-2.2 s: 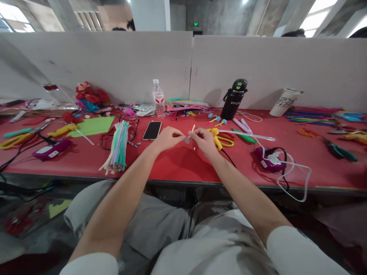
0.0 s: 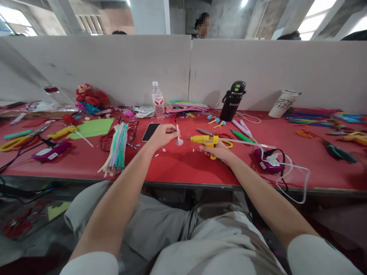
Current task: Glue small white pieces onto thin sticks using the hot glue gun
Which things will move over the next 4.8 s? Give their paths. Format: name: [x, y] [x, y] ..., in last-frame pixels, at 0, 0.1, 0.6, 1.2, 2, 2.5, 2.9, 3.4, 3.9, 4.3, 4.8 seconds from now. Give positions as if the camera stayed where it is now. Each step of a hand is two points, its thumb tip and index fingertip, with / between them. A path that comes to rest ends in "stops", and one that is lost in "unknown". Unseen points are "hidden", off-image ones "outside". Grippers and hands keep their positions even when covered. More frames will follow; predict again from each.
thin stick with round lilac head: [179, 137] [180, 137] [183, 139] [183, 139] [182, 137] [171, 126] [173, 128] [169, 129] [168, 128] [169, 129] [172, 131]
left hand: [180, 135]/[179, 134] [181, 135]/[181, 134] [185, 138]/[184, 136] [184, 137]/[184, 135] [183, 135]/[182, 133] [174, 123]/[172, 121] [176, 126]/[173, 124] [171, 126]/[170, 125] [170, 126]/[169, 125] [171, 127]/[170, 125] [175, 128]/[173, 127]
right hand: [200, 147]/[200, 147] [198, 150]/[198, 149] [196, 150]/[197, 153] [196, 150]/[197, 152] [196, 151]/[196, 152] [204, 147]/[209, 143] [213, 154]/[215, 152] [154, 151]/[154, 151] [155, 151]/[154, 151] [157, 153]/[157, 154] [184, 138]/[185, 141]

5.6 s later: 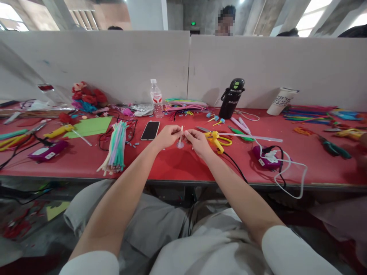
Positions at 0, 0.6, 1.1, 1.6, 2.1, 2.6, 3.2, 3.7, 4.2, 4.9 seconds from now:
thin stick with round lilac head: [181, 140] [181, 133] [181, 131] [181, 131] [180, 130] [181, 132] [182, 133] [182, 133] [170, 129] [171, 130]
left hand: [187, 133]/[182, 139] [183, 127]/[180, 130] [182, 126]/[180, 128] [182, 125]/[179, 129] [181, 124]/[178, 128] [183, 126]/[180, 130] [183, 126]/[181, 130] [183, 126]/[181, 130] [173, 123]/[170, 127] [172, 123]/[171, 127]
right hand: [185, 131]/[184, 137] [188, 132]/[188, 139] [188, 132]/[189, 140] [186, 134]/[190, 142] [189, 133]/[191, 135] [187, 138]/[187, 136] [187, 139]/[187, 137] [187, 139]/[186, 137] [178, 144]/[183, 153] [208, 145]/[215, 143]

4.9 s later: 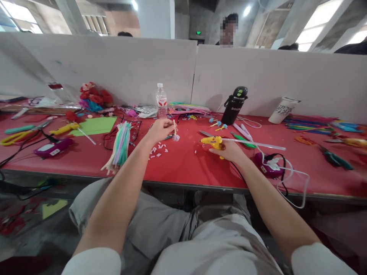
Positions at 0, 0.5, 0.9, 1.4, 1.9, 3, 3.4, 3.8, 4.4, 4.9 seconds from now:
thin stick with round lilac head: [175, 133] [176, 137] [176, 137] [176, 136] [176, 136] [166, 127] [167, 130] [164, 128] [162, 129] [182, 143]
yellow hot glue gun: [214, 143] [197, 141] [197, 141] [197, 141] [197, 142] [208, 140] [211, 141] stops
small white piece: hidden hidden hidden hidden hidden hidden hidden hidden [164, 145] [187, 135]
left hand: [177, 126]/[176, 129] [178, 131]/[177, 135] [178, 131]/[177, 134] [178, 130]/[177, 133] [178, 129]/[177, 133] [167, 121]/[165, 123] [168, 124]/[167, 127] [165, 124]/[163, 121] [162, 124]/[161, 122] [184, 136]/[183, 136]
right hand: [211, 149]/[218, 148] [191, 146]/[192, 150] [191, 147]/[194, 152] [190, 146]/[195, 153] [191, 147]/[192, 151] [203, 146]/[208, 144] [207, 154]/[210, 153] [165, 150]/[164, 151] [167, 148]/[164, 146] [188, 135]/[187, 136]

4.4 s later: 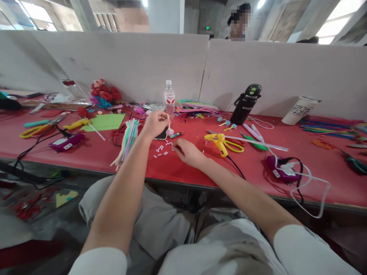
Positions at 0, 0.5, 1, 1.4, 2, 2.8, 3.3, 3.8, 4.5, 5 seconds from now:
thin stick with round lilac head: [170, 127] [189, 142] [192, 142] [192, 142] [189, 139] [190, 133] [190, 133] stops
small white piece: [171, 144] [195, 134] [195, 132] [195, 132] [194, 134] [195, 135] [193, 135] hidden hidden hidden
left hand: [170, 122]/[169, 120] [192, 135]/[191, 135] [195, 135]/[194, 136] [195, 133]/[194, 137] [194, 131]/[191, 134] [190, 124]/[189, 128] [191, 124]/[189, 128] [190, 123]/[188, 129] [192, 125]/[189, 129] [193, 125]/[189, 129]
right hand: [174, 146]/[171, 145] [197, 134]/[195, 135] [197, 134]/[195, 133] [197, 133]/[195, 134] [197, 134]/[198, 138] [196, 136]/[196, 140] [194, 136]/[198, 142] [196, 136]/[200, 141] [195, 140]/[195, 140] [195, 141]/[196, 140]

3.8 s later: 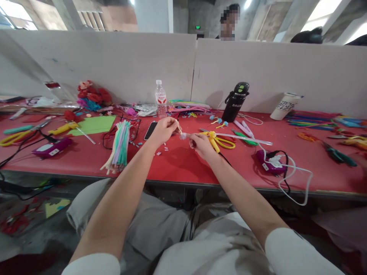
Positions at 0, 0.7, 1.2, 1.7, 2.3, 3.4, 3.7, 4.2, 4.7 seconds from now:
thin stick with round lilac head: [181, 133] [182, 135] [183, 135] [174, 131] [175, 133] stops
yellow hot glue gun: [213, 138] [213, 138] [213, 138] [213, 138] [203, 135] [198, 139] stops
left hand: [181, 122]/[179, 128] [183, 125]/[180, 128] [184, 125]/[180, 128] [176, 120]/[174, 123] stops
right hand: [188, 135]/[192, 140] [187, 139]/[187, 139] [187, 140]/[188, 139] [192, 145]/[198, 153] [199, 142]/[203, 141] [192, 144]/[195, 151] [192, 144]/[196, 151] stops

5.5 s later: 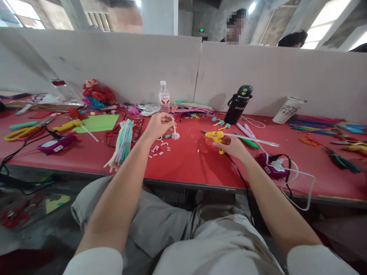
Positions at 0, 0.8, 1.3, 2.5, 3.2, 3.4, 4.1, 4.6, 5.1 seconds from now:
thin stick with round lilac head: [175, 131] [169, 127] [173, 136] [182, 142] [181, 137] [181, 137] [181, 138] [180, 136] [185, 135]
small white piece: hidden hidden [181, 143] [189, 133] [188, 138] [186, 139] [184, 141] hidden hidden
left hand: [176, 122]/[174, 122] [167, 119]/[169, 118] [173, 130]/[178, 129] [187, 134]/[188, 135] [183, 128]/[183, 127] [184, 129]/[183, 128] [183, 131]/[184, 129] [180, 127]/[180, 126] [186, 128]/[186, 125]
right hand: [215, 145]/[223, 145] [161, 154]/[163, 155] [181, 143]/[184, 143] [190, 135]/[189, 137] [191, 140]/[191, 142] [188, 141]/[188, 143] [186, 143]/[184, 145] [189, 138]/[187, 140] [191, 137]/[190, 137]

